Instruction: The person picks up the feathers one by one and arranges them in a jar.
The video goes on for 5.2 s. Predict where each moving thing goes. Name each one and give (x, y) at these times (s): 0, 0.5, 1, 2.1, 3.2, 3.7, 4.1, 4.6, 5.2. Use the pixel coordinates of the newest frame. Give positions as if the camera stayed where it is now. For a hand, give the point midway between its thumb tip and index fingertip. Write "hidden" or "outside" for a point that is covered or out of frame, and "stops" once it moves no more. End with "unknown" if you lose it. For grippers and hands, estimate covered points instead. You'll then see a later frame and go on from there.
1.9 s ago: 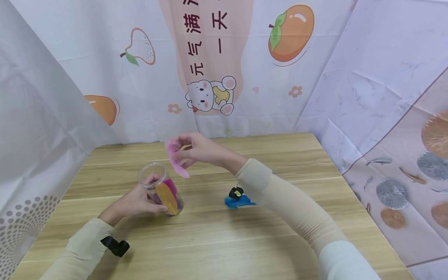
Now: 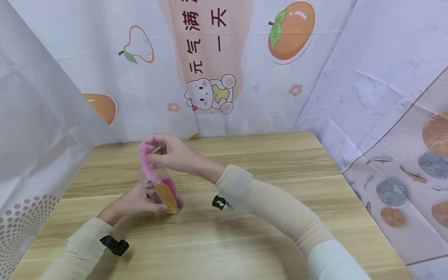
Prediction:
light pink feather: (148, 163) (152, 173) (166, 202) stops
blue feather: (230, 205) (230, 205) (230, 205) (230, 205) (230, 205) (230, 205) (230, 205) (244, 197) (242, 201)
right hand: (137, 156) (136, 156) (138, 154) (170, 164) (214, 193) (227, 199) (230, 200) (233, 204) (236, 208)

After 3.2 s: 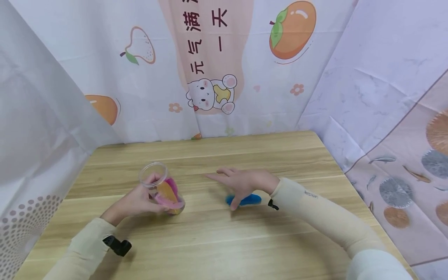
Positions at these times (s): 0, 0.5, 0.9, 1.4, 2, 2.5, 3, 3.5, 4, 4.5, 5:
blue feather: (243, 200) (243, 200) (243, 200) (245, 198) (242, 202) (241, 207) (237, 198) (234, 193) (231, 190) (219, 183) (213, 171)
right hand: (216, 193) (229, 199) (232, 200) (235, 204) (237, 208) (238, 210) (237, 199) (224, 196) (221, 193) (215, 187) (204, 175)

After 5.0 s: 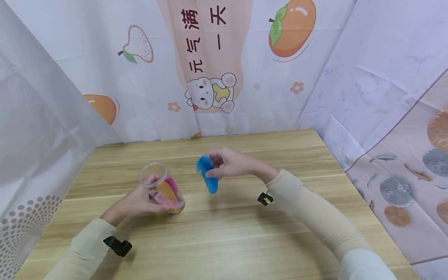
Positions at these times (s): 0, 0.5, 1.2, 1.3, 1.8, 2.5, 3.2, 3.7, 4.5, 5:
blue feather: (209, 174) (203, 170) (200, 170) (198, 170) (188, 169) (181, 171) (169, 165) (152, 157) (152, 167) (152, 169)
right hand: (203, 174) (197, 170) (193, 169) (192, 169) (181, 169) (174, 170) (161, 164) (145, 156) (136, 159) (136, 161)

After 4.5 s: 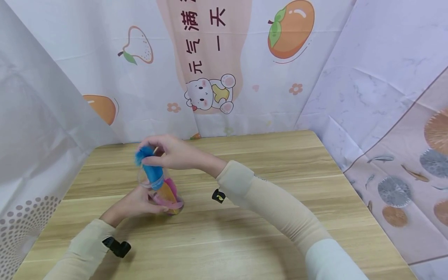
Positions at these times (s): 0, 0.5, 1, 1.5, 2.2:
blue feather: (152, 167) (152, 169) (169, 194) stops
right hand: (136, 159) (136, 161) (135, 164) (136, 164) (148, 158)

